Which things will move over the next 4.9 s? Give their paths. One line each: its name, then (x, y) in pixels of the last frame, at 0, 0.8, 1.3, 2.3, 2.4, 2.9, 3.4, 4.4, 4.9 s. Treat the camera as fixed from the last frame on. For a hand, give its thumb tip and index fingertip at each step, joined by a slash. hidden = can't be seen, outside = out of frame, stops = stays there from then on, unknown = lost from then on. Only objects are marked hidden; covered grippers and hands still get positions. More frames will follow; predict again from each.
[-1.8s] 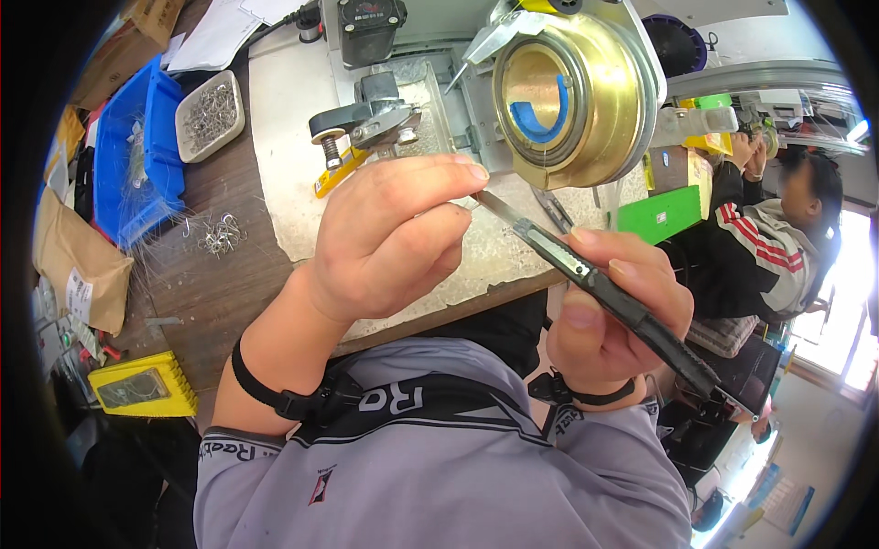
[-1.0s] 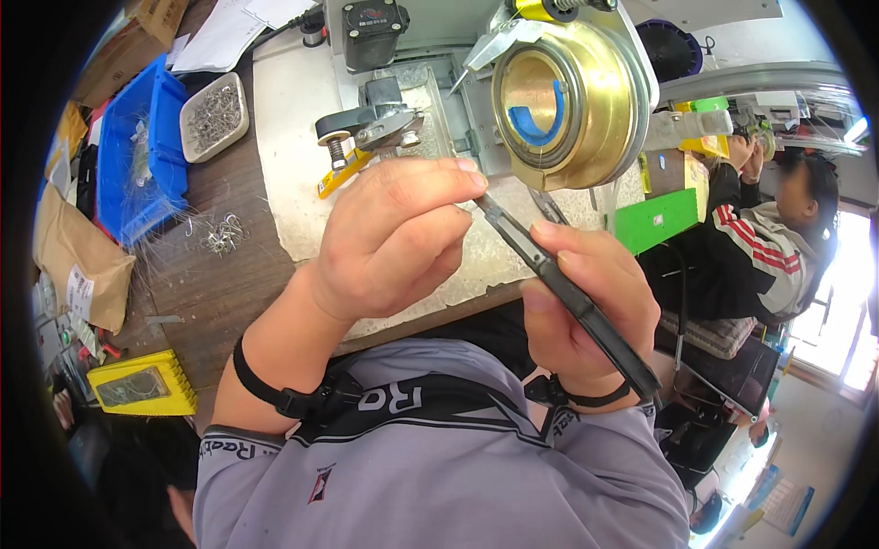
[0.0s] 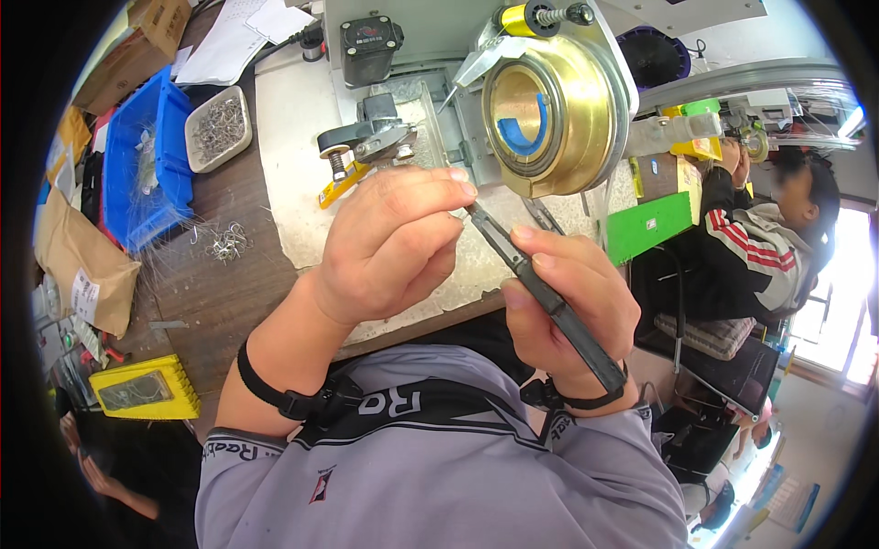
black utility knife: (541, 291) (594, 299) (488, 271) (490, 250) stops
small fishhook with clear line: (461, 213) hidden hidden hidden hidden hidden hidden (586, 392) (576, 375)
left hand: (453, 226)/(450, 218) (449, 225)/(455, 220) (432, 220)/(441, 219) (328, 89)/(324, 90) (339, 121)/(334, 115) (505, 348)/(562, 363) (543, 377)/(580, 375) (548, 386)/(572, 393) (523, 368)/(578, 383)
right hand: (502, 279)/(535, 254) (559, 304)/(611, 283) (497, 283)/(487, 262) (659, 118)/(656, 123) (667, 142)/(667, 143) (628, 371)/(638, 355) (611, 376)/(618, 372) (618, 382)/(660, 375) (598, 369)/(631, 371)

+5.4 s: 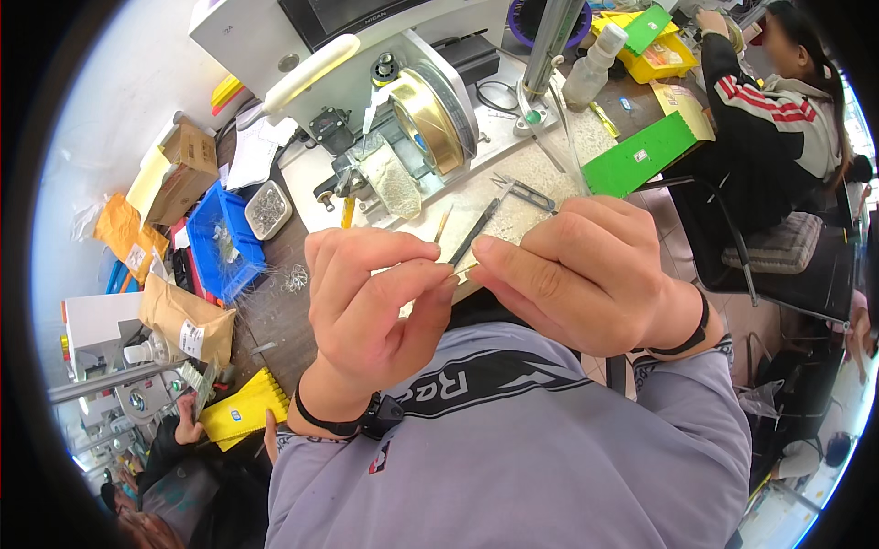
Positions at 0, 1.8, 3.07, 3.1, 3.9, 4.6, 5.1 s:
left hand: (439, 274)/(440, 270) (495, 337)/(520, 251) (391, 255)/(389, 262) (388, 250)/(386, 259) (372, 242)/(373, 263) (342, 271)/(339, 299) (374, 243)/(374, 259)
right hand: (502, 266)/(494, 243) (557, 206)/(571, 203) (565, 56)/(568, 60) (562, 61)/(565, 65) (540, 79)/(539, 73) (474, 141)/(482, 127) (430, 242)/(428, 229)

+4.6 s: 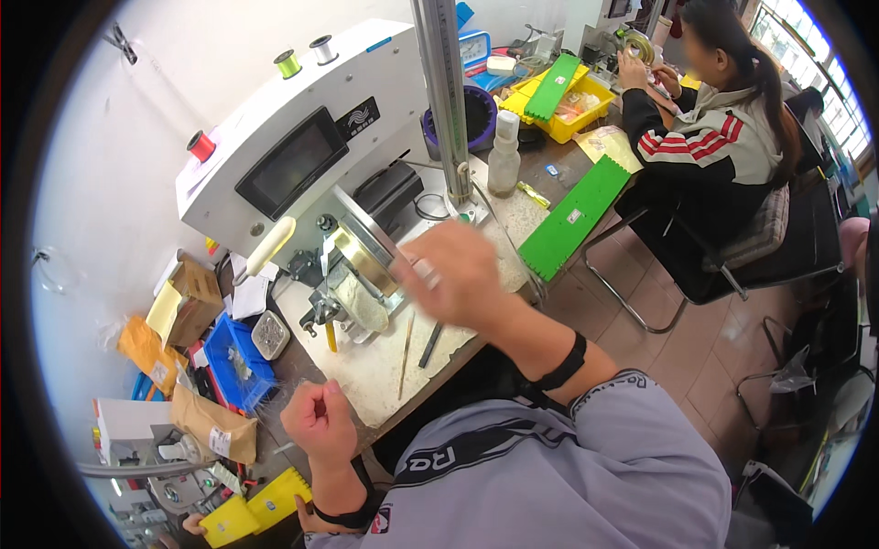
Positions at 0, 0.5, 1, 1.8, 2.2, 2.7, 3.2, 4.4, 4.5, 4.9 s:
small fishhook with clear line: hidden hidden hidden hidden hidden hidden (319, 391) (319, 404) (318, 412) hidden
left hand: (331, 379)/(333, 400) (350, 356)/(354, 367) (360, 272)/(366, 257) (351, 366)/(350, 370) (386, 404)/(382, 400) (327, 401)/(323, 398) (319, 399)/(317, 395) (318, 411)/(315, 410) (314, 418)/(312, 418) (306, 414)/(305, 413)
right hand: (401, 269)/(403, 257) (386, 351)/(383, 342) (385, 250)/(376, 248) (430, 239)/(418, 225) (395, 340)/(380, 333) (342, 393)/(326, 376) (339, 393)/(329, 385) (335, 389)/(327, 379) (334, 389)/(328, 381) (335, 406)/(332, 394)

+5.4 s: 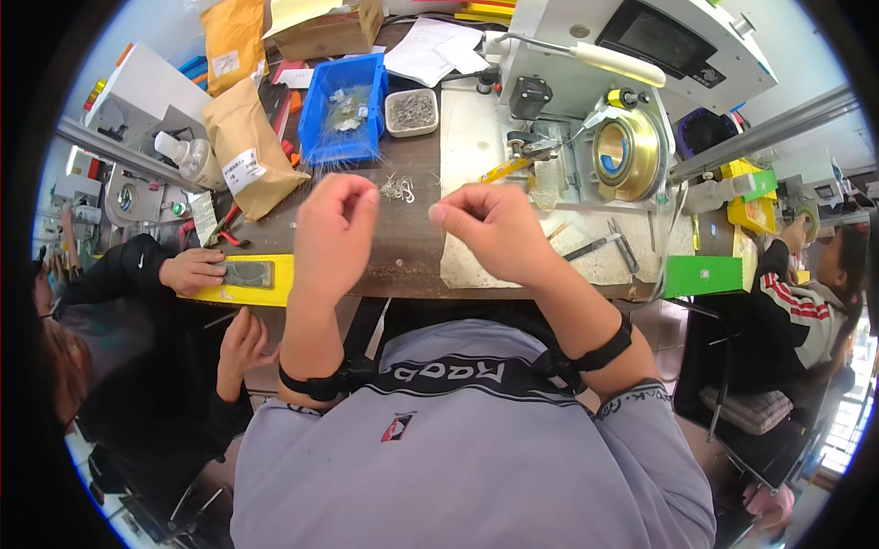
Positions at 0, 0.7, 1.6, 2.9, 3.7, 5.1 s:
left hand: (370, 194)/(366, 193) (303, 213)/(306, 216) (525, 217)/(520, 215) (518, 130)/(511, 134) (487, 154)/(480, 164) (508, 148)/(513, 170)
right hand: (434, 213)/(438, 220) (350, 111)/(368, 114) (543, 217)/(538, 218) (563, 143)/(552, 152) (556, 142)/(551, 154) (555, 140)/(548, 145)

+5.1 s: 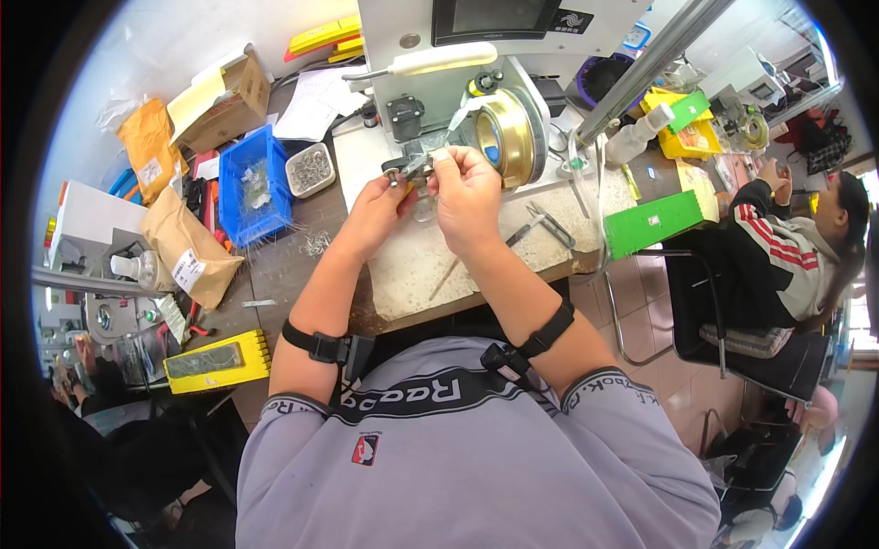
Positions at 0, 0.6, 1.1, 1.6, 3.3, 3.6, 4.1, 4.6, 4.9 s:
left hand: (404, 173)/(417, 191) (396, 176)/(411, 185) (393, 173)/(408, 184) (388, 177)/(398, 178) (364, 164)/(360, 176) (378, 175)/(374, 188) (386, 151)/(396, 154) (422, 172)/(419, 169) (431, 182)/(433, 178)
right hand: (438, 151)/(435, 158) (441, 156)/(435, 162) (439, 169)/(431, 172) (447, 224)/(442, 217) (493, 245)/(495, 241) (485, 242)/(487, 236) (439, 242)/(442, 233) (437, 169)/(430, 182) (442, 151)/(437, 161)

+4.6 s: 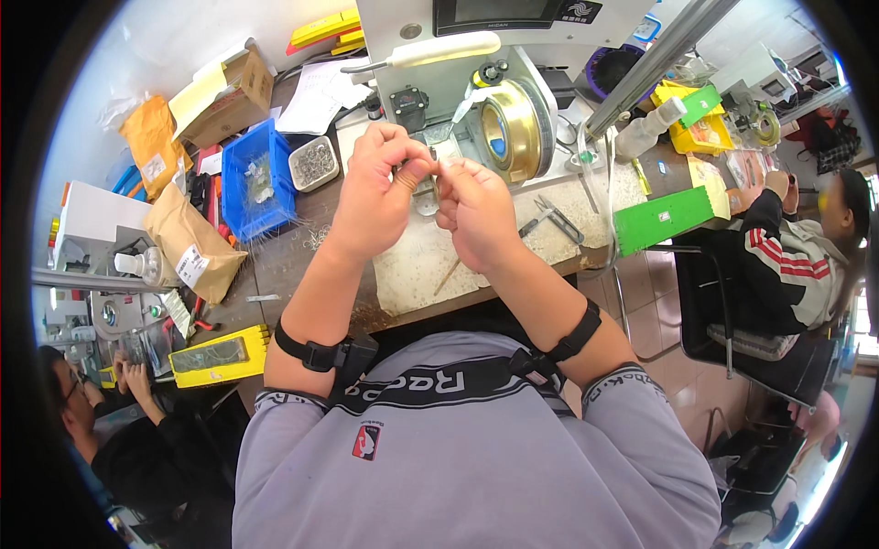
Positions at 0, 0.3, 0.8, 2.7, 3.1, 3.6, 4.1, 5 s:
thin wooden stick: (449, 276) (449, 276) (449, 276) (449, 276) (447, 255) (475, 192) (479, 212) (482, 189)
left hand: (426, 165)/(423, 162) (435, 175)/(437, 171) (417, 164)/(408, 160) (428, 189)/(438, 181) (419, 192)/(433, 182) (413, 193)/(427, 182) stops
right hand: (441, 161)/(434, 175) (446, 143)/(441, 153) (452, 170)/(448, 177) (486, 259)/(486, 253) (482, 264)/(481, 261) (471, 202)/(471, 185) (476, 219)/(476, 204) (486, 206)/(486, 187)

